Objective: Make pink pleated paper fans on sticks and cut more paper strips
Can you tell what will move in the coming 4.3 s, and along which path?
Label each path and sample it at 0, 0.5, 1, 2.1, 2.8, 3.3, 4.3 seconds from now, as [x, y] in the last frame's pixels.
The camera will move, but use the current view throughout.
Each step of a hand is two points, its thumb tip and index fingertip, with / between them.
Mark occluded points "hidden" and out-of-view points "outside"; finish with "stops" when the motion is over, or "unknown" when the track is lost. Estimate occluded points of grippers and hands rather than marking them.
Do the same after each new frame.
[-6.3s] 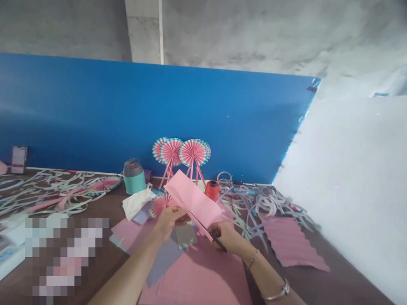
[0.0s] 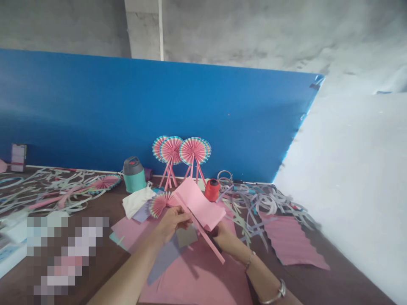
pink paper stick: [198, 227] [199, 228] [198, 226] [202, 233] [203, 234] [204, 239] [206, 243]
left hand: [194, 214]/[188, 216] [195, 216]/[187, 218] [194, 214]/[189, 215] [198, 221]/[193, 223] [192, 210]/[186, 215] [194, 213]/[191, 218] [195, 216]/[192, 219]
right hand: [201, 239]/[197, 228] [201, 243]/[195, 232] [202, 247]/[195, 226] [206, 243]/[198, 242] stops

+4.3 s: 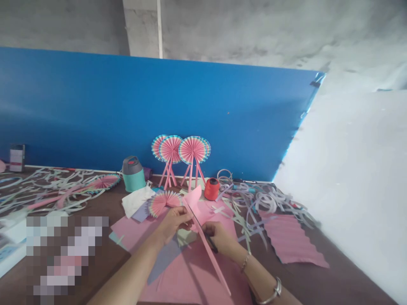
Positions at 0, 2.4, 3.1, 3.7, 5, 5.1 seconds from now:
black-handled scissors: [207, 236] [219, 218] [215, 216] [218, 222] [215, 216] [215, 216]
pink paper sheet: [197, 204] [207, 210] stops
pink paper stick: [205, 242] [204, 250] [206, 228] [206, 224] [210, 221] [210, 222]
left hand: [195, 215]/[192, 219] [199, 226]/[203, 225] [202, 219]/[200, 223] [185, 205]/[183, 209] [189, 205]/[187, 210] [180, 200]/[181, 205]
right hand: [202, 242]/[199, 239] [223, 220]/[217, 219] [200, 225]/[203, 233] [212, 226]/[213, 234] [209, 219]/[208, 225] [211, 221]/[209, 225]

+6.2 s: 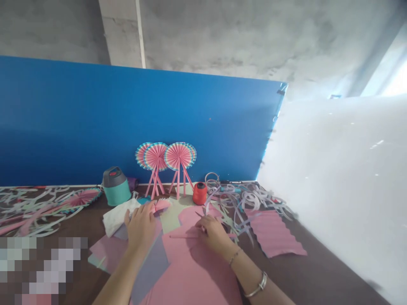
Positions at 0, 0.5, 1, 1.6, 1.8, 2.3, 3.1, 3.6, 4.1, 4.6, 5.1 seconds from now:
black-handled scissors: [203, 221] [209, 231] stops
pink pleated fan without stick: [158, 207] [185, 220] [184, 221] stops
thin white tape roll: [226, 206] [226, 202] [216, 197] [196, 207] [195, 210] [195, 211] [197, 210] [196, 209] [197, 210] [221, 203] hidden
short piece of white tape: hidden hidden hidden hidden hidden hidden [186, 217] [186, 218] [186, 218] [174, 207] [191, 227]
left hand: [147, 213]/[154, 203] [176, 222]/[182, 216] [180, 223]/[185, 215] [185, 226]/[190, 213] [184, 223]/[187, 223] [179, 219]/[178, 223] [179, 219]/[175, 214] [177, 218]/[173, 213] [178, 220]/[175, 217] [167, 211]/[161, 206] [186, 224]/[184, 216]
right hand: [201, 231]/[196, 230] [226, 209]/[221, 205] [216, 204]/[213, 204] [196, 218]/[193, 220] [195, 221]/[191, 220] [200, 220]/[197, 226] [201, 219]/[201, 227] [202, 220]/[196, 224] [202, 219]/[198, 225] [223, 208]/[217, 210] [194, 224]/[194, 229]

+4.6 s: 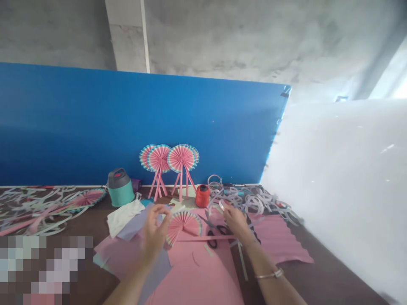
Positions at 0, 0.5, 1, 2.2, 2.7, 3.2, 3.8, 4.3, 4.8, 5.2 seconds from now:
pink pleated fan without stick: [184, 225] [184, 225] [186, 223] [190, 229] [190, 223] [191, 226] [191, 227] [194, 225] stops
short piece of white tape: [177, 209] [194, 230] hidden [196, 211] [201, 208] [200, 211] [198, 212] [205, 207] [203, 208] [207, 209]
left hand: [170, 214]/[164, 208] [189, 227]/[187, 219] [178, 229]/[181, 227] [186, 232]/[183, 235] [189, 222]/[187, 224] [194, 228]/[193, 230] [193, 227]/[186, 223] [194, 231]/[192, 217] [192, 227]/[189, 217] [190, 223]/[191, 218]
right hand: [226, 212]/[220, 213] [196, 227]/[197, 232] [196, 228]/[193, 223] [197, 229]/[197, 215] [194, 223]/[199, 211] [195, 223]/[200, 213] [194, 226]/[199, 214] [200, 218]/[204, 209] [198, 219]/[203, 210] [202, 216]/[206, 210]

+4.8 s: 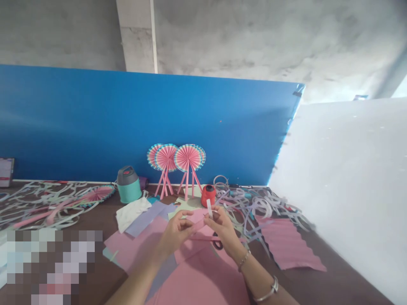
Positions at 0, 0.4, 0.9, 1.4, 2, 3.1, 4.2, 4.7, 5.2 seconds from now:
pink pleated fan without stick: [199, 221] [201, 222] [201, 226] [194, 221] [192, 226] stops
short piece of white tape: [209, 208] [213, 209] [210, 211] [199, 219] [194, 223] [193, 225] [196, 228] [193, 224] [195, 228]
left hand: [198, 227]/[194, 216] [196, 223]/[196, 217] [205, 233]/[203, 218] [200, 223]/[199, 230] [192, 220]/[195, 235] [193, 218]/[199, 223] [192, 222]/[196, 219] [195, 223]/[197, 217] [190, 221]/[197, 219]
right hand: [204, 218]/[209, 210] [208, 216]/[212, 210] [202, 218]/[208, 213] [201, 218]/[201, 227] [197, 224]/[199, 235] [194, 224]/[194, 237] [197, 228]/[198, 235] [196, 226]/[197, 235] [195, 225]/[196, 238]

